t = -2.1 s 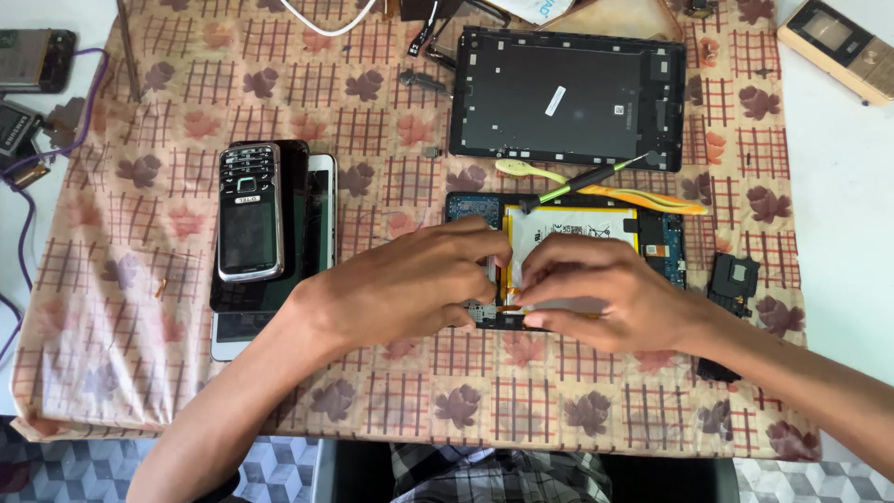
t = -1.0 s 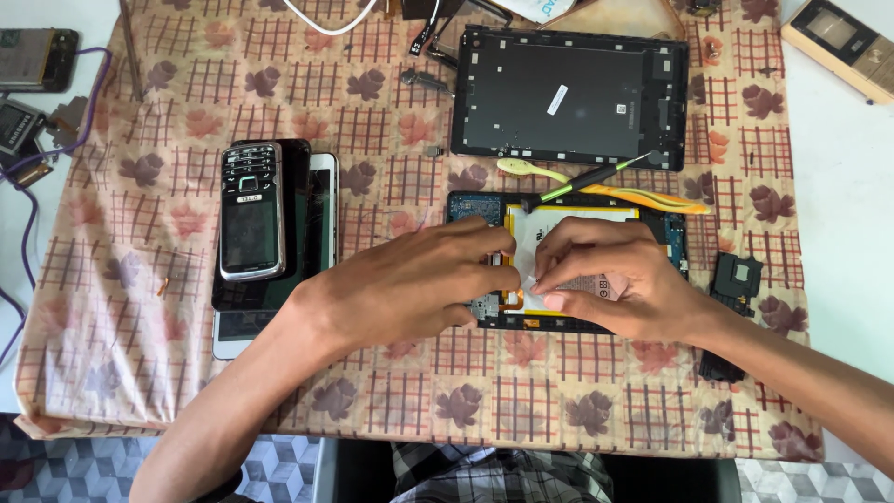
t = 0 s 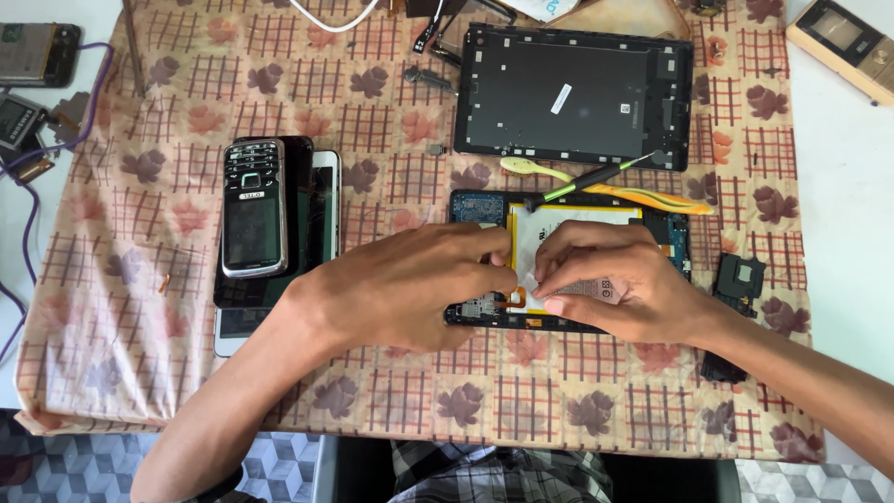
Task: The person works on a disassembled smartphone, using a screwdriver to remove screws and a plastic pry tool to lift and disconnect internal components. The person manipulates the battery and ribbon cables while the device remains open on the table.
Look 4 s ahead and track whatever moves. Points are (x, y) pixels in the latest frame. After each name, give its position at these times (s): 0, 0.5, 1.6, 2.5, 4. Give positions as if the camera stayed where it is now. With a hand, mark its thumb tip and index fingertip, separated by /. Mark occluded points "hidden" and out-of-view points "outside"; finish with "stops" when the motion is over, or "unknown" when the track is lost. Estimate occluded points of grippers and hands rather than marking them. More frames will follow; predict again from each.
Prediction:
left hand: (457, 328)/(509, 295) (427, 297)/(485, 282) (427, 298)/(483, 279) (438, 301)/(495, 269) (446, 315)/(494, 273)
right hand: (557, 312)/(541, 299) (537, 345)/(512, 321) (520, 351)/(510, 317) (519, 347)/(505, 316) (518, 349)/(518, 320)

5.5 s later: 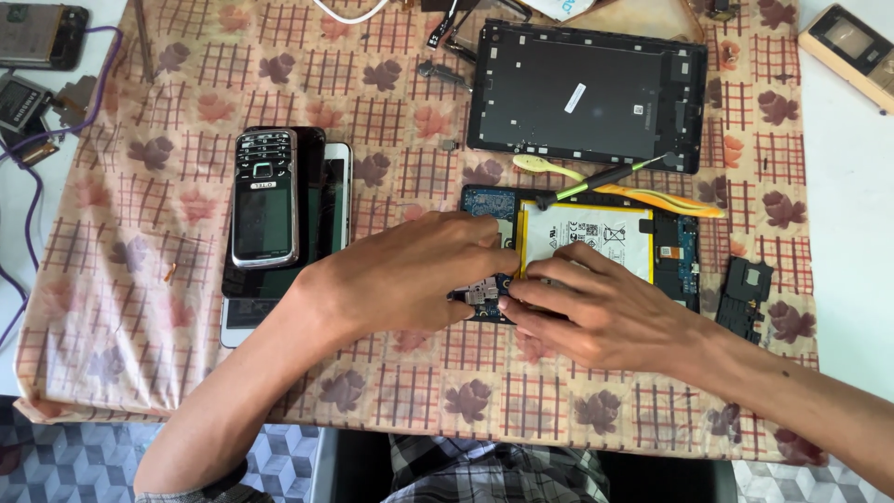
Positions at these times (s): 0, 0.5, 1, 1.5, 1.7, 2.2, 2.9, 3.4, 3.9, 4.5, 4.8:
left hand: (451, 298)/(493, 273) (463, 312)/(525, 246) (456, 313)/(522, 250) (458, 312)/(521, 248) (458, 311)/(520, 250) (457, 310)/(517, 252) (461, 312)/(521, 252) (458, 309)/(515, 254) (460, 308)/(517, 254) (456, 306)/(522, 254) (464, 312)/(522, 266)

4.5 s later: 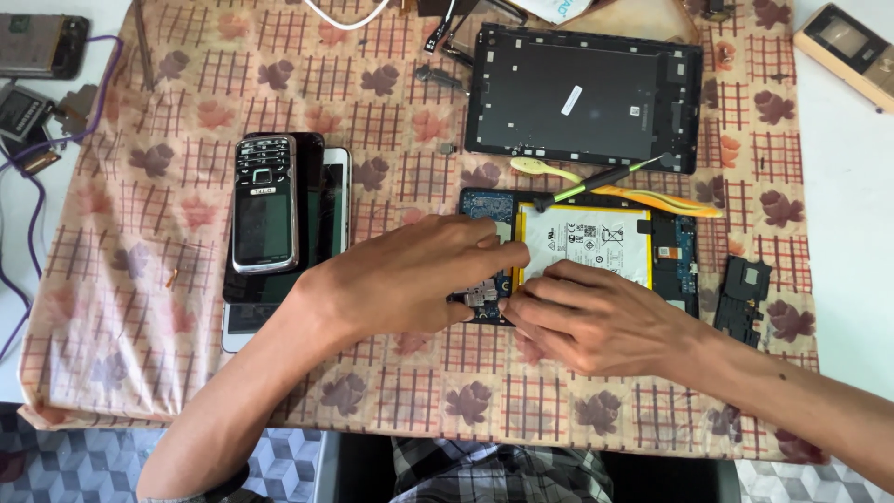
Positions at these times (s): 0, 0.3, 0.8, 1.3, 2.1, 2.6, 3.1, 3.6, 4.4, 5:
left hand: (455, 308)/(519, 256) (462, 314)/(520, 268) (435, 294)/(512, 260) (432, 293)/(509, 258) (448, 306)/(523, 255) (442, 289)/(521, 262) (485, 324)/(527, 257) (488, 320)/(524, 274) (490, 322)/(490, 298) (485, 319)/(493, 275)
right hand: (528, 344)/(526, 317) (527, 349)/(521, 319) (529, 348)/(510, 313) (530, 347)/(509, 317) (541, 313)/(530, 305) (547, 304)/(537, 292) (544, 299)/(535, 288) (545, 299)/(535, 289) (545, 295)/(534, 286) (529, 355)/(514, 317)

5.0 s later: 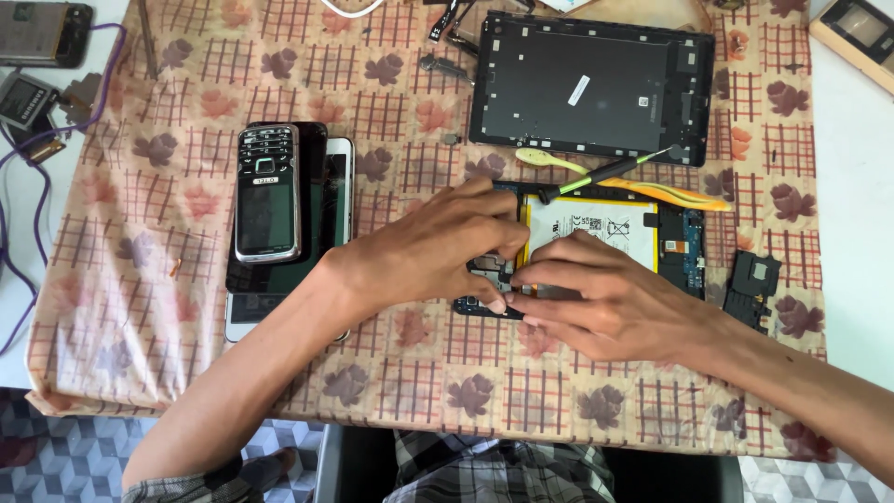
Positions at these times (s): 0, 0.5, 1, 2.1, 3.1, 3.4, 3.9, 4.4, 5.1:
left hand: (491, 310)/(500, 266) (457, 301)/(487, 262) (459, 290)/(487, 261) (454, 304)/(489, 253) (426, 292)/(503, 205) (450, 288)/(472, 250) (450, 301)/(466, 261) (437, 280)/(458, 269) (452, 312)/(474, 273)
right hand: (534, 348)/(519, 309) (531, 348)/(518, 310) (524, 343)/(519, 312) (529, 341)/(511, 309) (527, 348)/(489, 297) (522, 334)/(517, 295) (538, 299)/(531, 286) (542, 286)/(540, 276) (529, 336)/(515, 305)

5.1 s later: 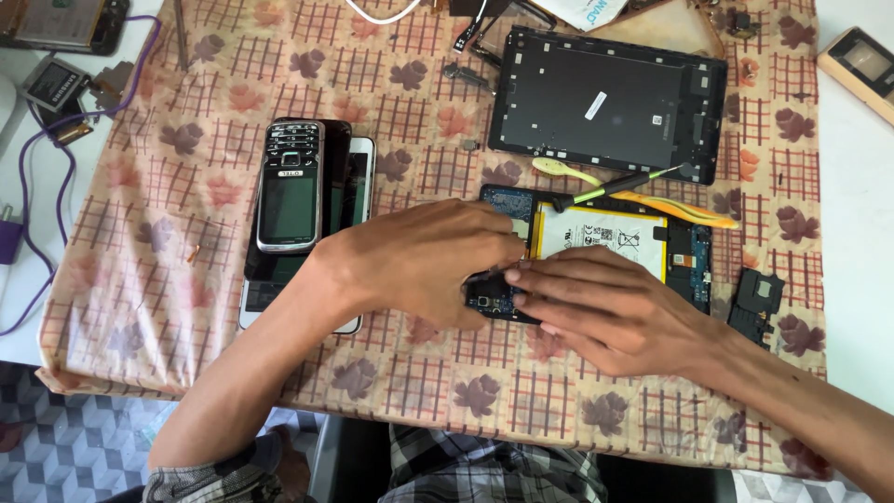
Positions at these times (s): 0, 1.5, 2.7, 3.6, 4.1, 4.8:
left hand: (464, 311)/(487, 273) (466, 309)/(480, 281) (456, 310)/(470, 281) (461, 289)/(520, 231) (458, 284)/(526, 216) (402, 247)/(425, 266)
right hand: (538, 339)/(527, 307) (546, 348)/(523, 317) (536, 347)/(519, 324) (533, 349)/(514, 318) (529, 335)/(507, 266) (532, 335)/(493, 284)

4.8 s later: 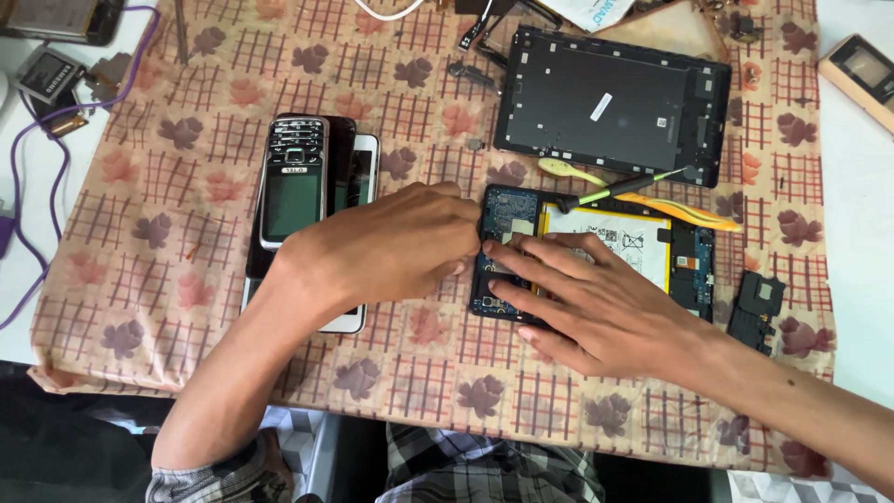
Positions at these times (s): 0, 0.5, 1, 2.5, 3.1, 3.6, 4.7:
left hand: (407, 248)/(430, 267) (447, 256)/(438, 265) (449, 251)/(432, 262) (466, 318)/(522, 204) (462, 317)/(521, 216) (428, 282)/(433, 236) (414, 220)/(459, 213)
right hand: (535, 338)/(496, 286) (530, 330)/(510, 289) (515, 341)/(503, 290) (593, 247)/(577, 230) (532, 349)/(512, 307) stops

